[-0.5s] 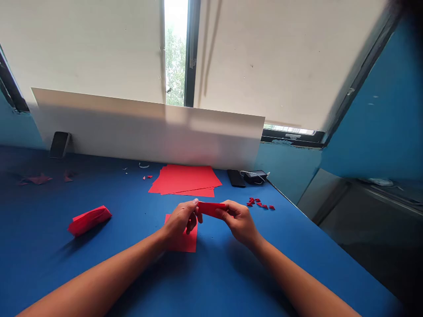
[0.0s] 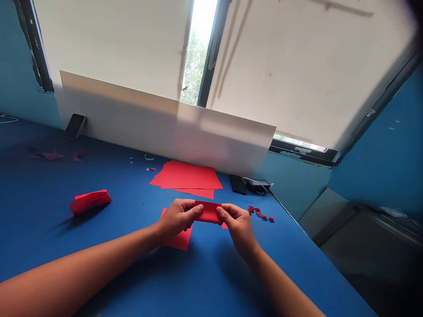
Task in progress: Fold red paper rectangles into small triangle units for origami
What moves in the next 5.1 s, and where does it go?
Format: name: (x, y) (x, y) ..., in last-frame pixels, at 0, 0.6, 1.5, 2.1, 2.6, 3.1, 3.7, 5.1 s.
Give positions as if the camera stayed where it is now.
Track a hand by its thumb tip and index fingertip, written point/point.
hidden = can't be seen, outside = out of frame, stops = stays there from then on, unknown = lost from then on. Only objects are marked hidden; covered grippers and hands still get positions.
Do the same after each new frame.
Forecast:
small creased red paper rectangle: (208, 212) (209, 212) (210, 212) (209, 212) (209, 212) (209, 212) (207, 214) (203, 219)
left hand: (204, 207)/(197, 220) (205, 205)/(196, 221) (205, 206)/(197, 221) (204, 206)/(196, 221) (204, 206)/(198, 221) (204, 206)/(197, 221) (202, 207)/(199, 218) (209, 218)/(209, 221)
right hand: (218, 209)/(215, 212) (219, 207)/(216, 208) (219, 208)/(217, 206) (219, 209)/(217, 206) (220, 208)/(216, 207) (220, 207)/(216, 207) (217, 210)/(215, 214) (212, 214)/(211, 220)

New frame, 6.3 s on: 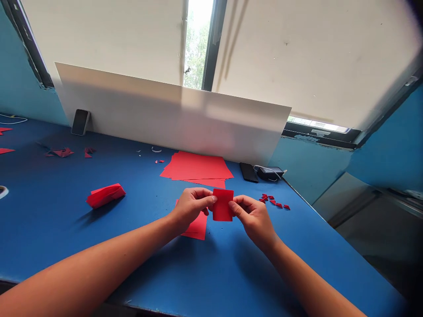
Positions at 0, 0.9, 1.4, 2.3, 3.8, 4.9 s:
small creased red paper rectangle: (223, 205) (222, 206) (223, 203) (227, 198) (227, 199) (219, 197)
left hand: (217, 197)/(217, 201) (218, 196)/(218, 208) (221, 199)/(219, 208) (224, 202)/(220, 210) (223, 208)/(220, 211) (227, 211)/(219, 218)
right hand: (230, 202)/(228, 207) (229, 203)/(228, 208) (230, 201)/(227, 204) (235, 196)/(232, 200) (235, 198)/(232, 201) (225, 214)/(223, 216)

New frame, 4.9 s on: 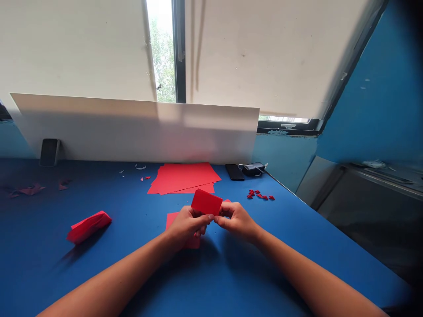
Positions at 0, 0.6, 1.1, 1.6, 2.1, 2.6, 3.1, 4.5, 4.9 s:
small creased red paper rectangle: (206, 203) (208, 206) (212, 213) (213, 217) (207, 206) (214, 200) (218, 195) (212, 209) (212, 221)
left hand: (214, 216)/(210, 224) (215, 215)/(208, 221) (218, 223)/(212, 229) (219, 226)/(214, 232) (214, 215)/(210, 224) (206, 209)/(202, 216) (203, 205)/(202, 211) (210, 208)/(206, 200) (212, 213)/(213, 215)
right hand: (213, 219)/(212, 221) (216, 210)/(214, 213) (217, 205)/(216, 209) (215, 209)/(214, 209) (212, 217)/(213, 199) (218, 208)/(222, 192) (222, 203)/(226, 190) (216, 209)/(216, 210) (215, 214)/(212, 215)

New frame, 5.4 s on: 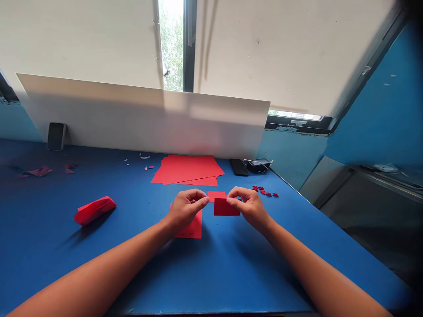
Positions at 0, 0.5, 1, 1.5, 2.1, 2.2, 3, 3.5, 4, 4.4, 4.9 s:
small creased red paper rectangle: (226, 207) (215, 215) (207, 196) (221, 205) (214, 203) (210, 201) (216, 202) (215, 209) (214, 213) (217, 216) (221, 200)
left hand: (211, 199)/(209, 203) (217, 207)/(217, 211) (203, 187)/(201, 192) (218, 207)/(218, 203) (210, 201)/(213, 199) (206, 201)/(210, 197) (214, 200)/(217, 202) (213, 202)/(217, 200) (215, 205)/(215, 209) (218, 208)/(216, 212) (214, 203)/(214, 195)
right hand: (228, 198)/(229, 203) (218, 208)/(218, 212) (230, 192)/(230, 194) (221, 198)/(221, 195) (222, 202)/(216, 194) (220, 214)/(216, 192) (223, 200)/(220, 203) (222, 202)/(222, 192) (218, 206)/(217, 207) (219, 207)/(219, 212) (227, 193)/(227, 198)

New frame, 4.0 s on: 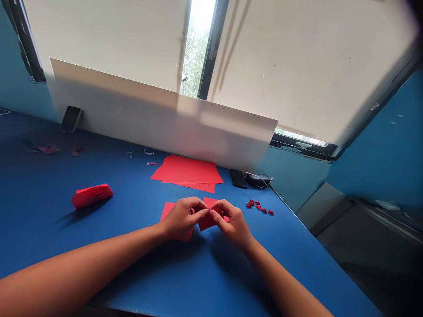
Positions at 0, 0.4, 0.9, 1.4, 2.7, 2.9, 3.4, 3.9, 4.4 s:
small creased red paper rectangle: (208, 218) (209, 222) (216, 207) (207, 209) (210, 211) (208, 210) (210, 203) (210, 209) (209, 214)
left hand: (209, 211)/(209, 214) (212, 214)/(210, 218) (209, 208)/(210, 201) (205, 201)/(208, 204) (205, 202)/(197, 199) (203, 199)/(201, 200) (207, 208)/(208, 198) (211, 212)/(211, 201) (210, 213)/(210, 212)
right hand: (212, 212)/(211, 213) (213, 213)/(212, 219) (223, 201)/(222, 206) (224, 206)/(222, 194) (216, 205)/(228, 205) (213, 212)/(217, 208) (214, 210)/(213, 201) (214, 209)/(212, 204) (213, 211)/(210, 211)

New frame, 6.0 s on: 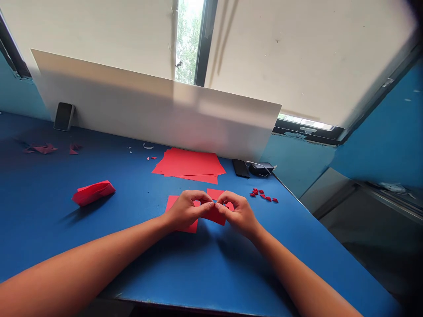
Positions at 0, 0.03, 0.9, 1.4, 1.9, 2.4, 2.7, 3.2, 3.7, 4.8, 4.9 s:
small creased red paper rectangle: (213, 214) (214, 213) (213, 213) (217, 207) (214, 214) (214, 208) (213, 204) (215, 204) (214, 202) stops
left hand: (214, 204)/(215, 209) (213, 203)/(214, 208) (214, 204)/(214, 208) (212, 195)/(214, 196) (217, 203)/(215, 209) (212, 195)/(207, 201) (210, 192)/(206, 199) (213, 198)/(212, 203) (213, 195)/(211, 201) (210, 191)/(211, 193) (209, 190)/(205, 185)
right hand: (217, 204)/(218, 208) (218, 204)/(219, 208) (218, 203)/(219, 208) (222, 200)/(223, 204) (215, 204)/(217, 208) (222, 200)/(223, 204) (226, 195)/(227, 201) (217, 202)/(218, 206) (217, 203)/(215, 195) (217, 205)/(218, 194) (215, 204)/(222, 185)

